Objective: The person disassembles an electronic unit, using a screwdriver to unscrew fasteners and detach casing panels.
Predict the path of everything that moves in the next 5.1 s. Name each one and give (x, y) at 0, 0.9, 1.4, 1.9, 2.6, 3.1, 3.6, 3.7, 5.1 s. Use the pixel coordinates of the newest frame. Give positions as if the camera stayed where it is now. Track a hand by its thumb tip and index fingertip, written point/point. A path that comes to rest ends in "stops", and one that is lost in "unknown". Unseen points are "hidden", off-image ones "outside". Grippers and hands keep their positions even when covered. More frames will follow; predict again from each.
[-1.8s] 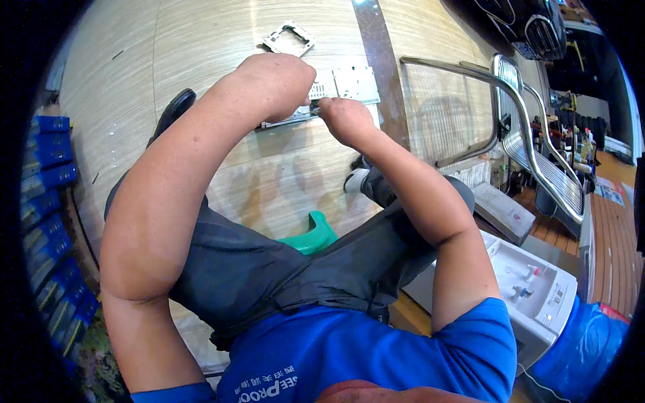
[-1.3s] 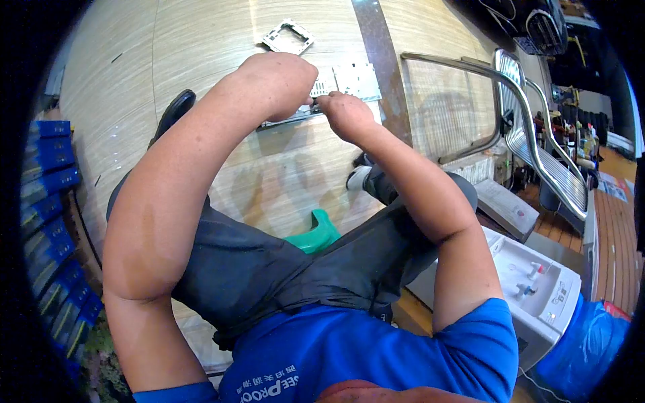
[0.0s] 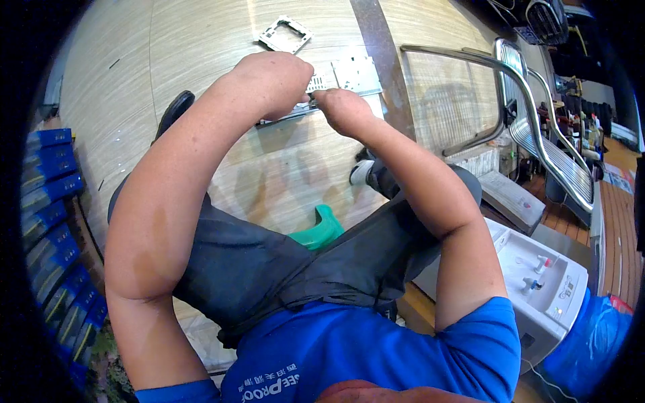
thin screwdriver with dark handle: (311, 98) (312, 99) (312, 100) hidden hidden (313, 101) (312, 101) (312, 102) (349, 66)
left hand: (297, 100)/(288, 85) (298, 102)/(288, 87) (298, 103)/(288, 89) (298, 102)/(289, 88) (298, 103)/(288, 90) (297, 104)/(288, 92) (298, 105)/(288, 92) (298, 105)/(288, 92) (321, 67)/(301, 65)
right hand: (323, 105)/(322, 104) (325, 104)/(319, 102) (324, 105)/(322, 105) (327, 106)/(322, 105) (324, 105)/(319, 105) (326, 106)/(323, 106) (326, 106)/(323, 107) (327, 107)/(323, 107) (349, 73)/(354, 66)

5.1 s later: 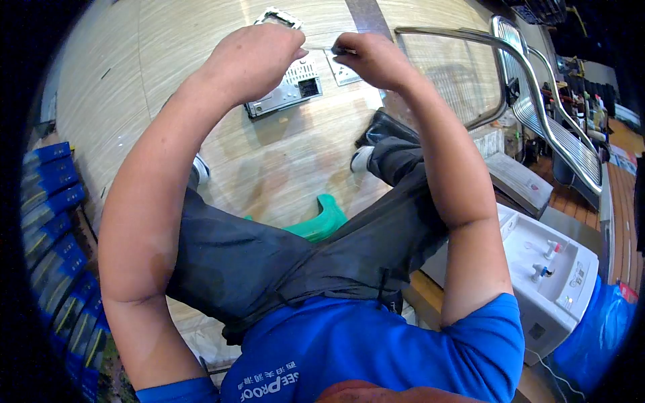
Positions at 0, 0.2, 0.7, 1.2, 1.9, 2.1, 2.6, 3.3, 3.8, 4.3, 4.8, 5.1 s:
thin screwdriver with dark handle: (335, 49) (359, 42) (385, 49) (359, 59) (367, 50) (368, 58) (358, 54) outside outside outside outside outside
left hand: (301, 52)/(281, 52) (292, 68)/(276, 64) (270, 91)/(260, 79) (252, 91)/(256, 70) (244, 94)/(254, 67) (243, 93)/(254, 67) (254, 89)/(263, 65) (278, 32)/(268, 21) outside/(332, 18) outside/(320, 1) outside/(333, 8) outside/(329, 13)
right hand: (335, 56)/(340, 49) (358, 55)/(363, 50) (384, 58)/(388, 57) (355, 66)/(361, 67) (361, 55)/(364, 54) (362, 59)/(366, 61) (358, 61)/(362, 62) outside (326, 3)/outside outside outside (342, 5)/(345, 3)

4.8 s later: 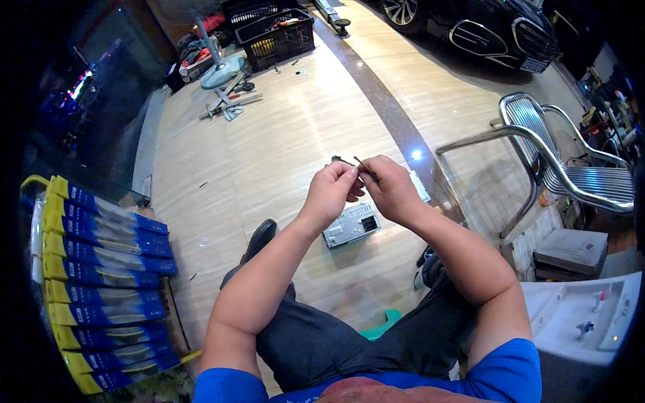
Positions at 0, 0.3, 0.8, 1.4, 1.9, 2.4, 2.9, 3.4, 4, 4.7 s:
thin screwdriver with dark handle: (365, 167) (366, 170) (359, 166) (367, 159) (367, 164) (367, 163) (368, 164) (366, 169) (358, 172) (350, 189)
left hand: (353, 167)/(359, 177) (353, 170)/(359, 179) (351, 175)/(356, 180) (350, 174)/(356, 176) (350, 173)/(356, 179) (353, 176)/(357, 175) (358, 180)/(360, 177) (355, 184)/(359, 180) (348, 191)/(350, 187) (330, 209)/(322, 205)
right hand: (362, 175)/(362, 170) (362, 177)/(364, 175) (363, 181)/(363, 177) (359, 177)/(358, 173) (359, 178)/(357, 175) (358, 175)/(357, 172) (359, 177)/(357, 174) (357, 179)/(354, 174) (355, 186)/(359, 182) (351, 202)/(355, 199)

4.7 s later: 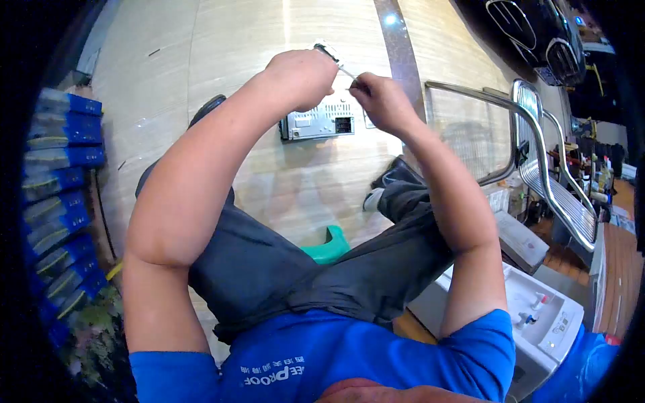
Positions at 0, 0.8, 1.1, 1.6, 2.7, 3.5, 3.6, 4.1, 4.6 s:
thin screwdriver with dark handle: (354, 78) (325, 126) (324, 126) hidden hidden (351, 94) (360, 91) (356, 108) (334, 126)
left hand: (325, 91)/(315, 84) (328, 106)/(318, 97) (324, 107)/(314, 99) (321, 106)/(316, 98) (319, 109)/(314, 101) (335, 103)/(327, 98) (344, 102)/(334, 99) (318, 108)/(308, 99) (318, 111)/(306, 102)
right hand: (350, 92)/(355, 91) (324, 130)/(327, 130) (326, 128)/(325, 128) (327, 127)/(324, 125) (322, 129)/(332, 130) (356, 98)/(356, 92) (366, 95)/(366, 89) (363, 111)/(360, 108) (342, 132)/(341, 131)

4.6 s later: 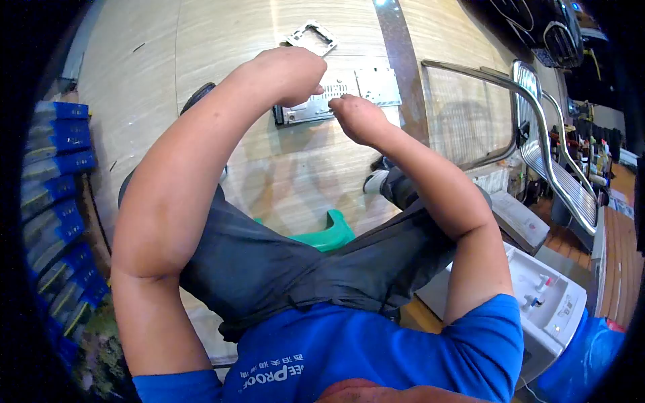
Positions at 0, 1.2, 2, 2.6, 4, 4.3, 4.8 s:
right hand: (341, 113)/(340, 112) (338, 114)/(335, 112) (336, 119)/(334, 117) (332, 114)/(335, 112) stops

